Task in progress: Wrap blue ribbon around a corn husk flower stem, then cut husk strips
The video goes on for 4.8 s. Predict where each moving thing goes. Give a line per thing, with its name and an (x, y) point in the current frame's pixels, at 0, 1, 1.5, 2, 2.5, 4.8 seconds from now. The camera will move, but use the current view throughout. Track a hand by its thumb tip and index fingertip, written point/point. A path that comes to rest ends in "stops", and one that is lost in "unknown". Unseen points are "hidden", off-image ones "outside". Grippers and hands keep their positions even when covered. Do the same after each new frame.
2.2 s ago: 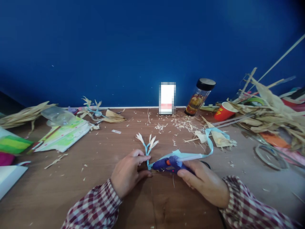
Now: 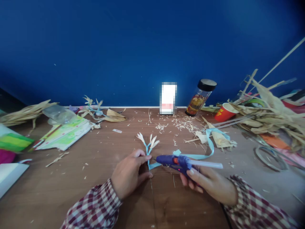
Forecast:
blue hot glue gun: (177, 163) (171, 166) (171, 166) (173, 164) (173, 167) hidden
right hand: (185, 169)/(184, 182) (177, 171)/(181, 187) (176, 170)/(181, 185) (178, 169)/(181, 183) (179, 172)/(181, 186) unknown

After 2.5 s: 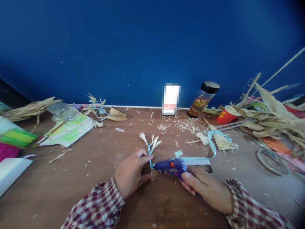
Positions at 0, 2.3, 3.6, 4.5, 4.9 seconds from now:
blue hot glue gun: (174, 167) hidden (277, 172) stops

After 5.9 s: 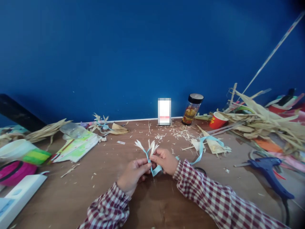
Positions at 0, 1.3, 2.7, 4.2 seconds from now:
left hand: (154, 164)/(155, 163) (156, 164)/(152, 164) (157, 159)/(150, 162) (160, 162)/(154, 162)
right hand: (150, 156)/(151, 159) (156, 169)/(157, 172) (159, 168)/(158, 170) (157, 171)/(157, 173)

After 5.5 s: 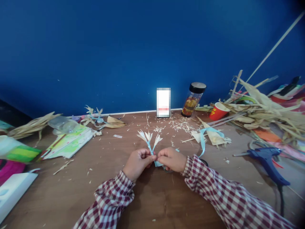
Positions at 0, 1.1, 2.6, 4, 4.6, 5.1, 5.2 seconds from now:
long light blue ribbon: (203, 152) (204, 153) (205, 154) (203, 153) (202, 152) (162, 159) (168, 155)
left hand: (158, 156)/(156, 155) (159, 156)/(154, 157) (157, 160)/(153, 159) (157, 157)/(154, 157) (157, 158)/(152, 159) stops
right hand: (158, 159)/(160, 165) (160, 162)/(159, 160) (159, 163)/(159, 166) (158, 161)/(158, 165) (158, 162)/(158, 169) (170, 155)/(170, 156) (178, 152)/(176, 151)

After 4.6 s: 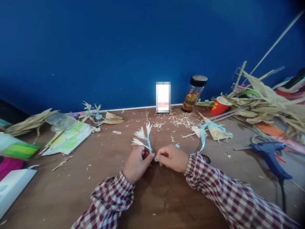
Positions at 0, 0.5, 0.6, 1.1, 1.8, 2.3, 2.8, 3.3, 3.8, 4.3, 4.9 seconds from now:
corn husk flower stem: (148, 142) (145, 143) (146, 144) (151, 142) (159, 138) (161, 140) (163, 139) (163, 140) (164, 141) (165, 141) (160, 139)
long light blue ribbon: (203, 146) (162, 154) (168, 150) (169, 152) (174, 150) (211, 147) (211, 145) (209, 143) (209, 142) (209, 143) (209, 146)
left hand: (156, 153)/(152, 154) (155, 155)/(150, 153) (156, 156)/(150, 155) (157, 154)/(150, 152) (163, 147)/(154, 143) (165, 150)/(158, 149) (167, 159)/(161, 152) (169, 158)/(164, 153) (170, 158)/(167, 154) (168, 155)/(168, 154) (167, 154)/(167, 155)
right hand: (157, 157)/(158, 164) (170, 151)/(170, 151) (178, 147)/(176, 146) (181, 151)/(179, 151) (175, 136)/(173, 140) (159, 145)/(161, 150) (162, 145)/(159, 148) (164, 146)/(161, 149) (165, 146)/(163, 151) (165, 144)/(162, 146) (163, 144)/(160, 149)

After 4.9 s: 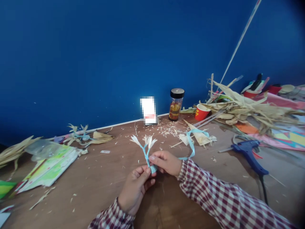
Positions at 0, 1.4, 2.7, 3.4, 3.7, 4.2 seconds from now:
corn husk flower stem: (146, 155) (149, 153) (146, 153) (144, 152) (140, 151) (140, 152)
long light blue ribbon: (192, 155) (188, 157) (186, 158) (185, 159) (184, 160) (182, 162)
left hand: (153, 169)/(155, 170) (155, 170)/(155, 173) (147, 165)/(146, 160) (148, 166)/(149, 162) (146, 165)/(147, 161) (145, 165)/(147, 162)
right hand: (150, 159)/(148, 164) (148, 165)/(151, 167) (146, 168)/(146, 165) (148, 169)/(148, 167) stops

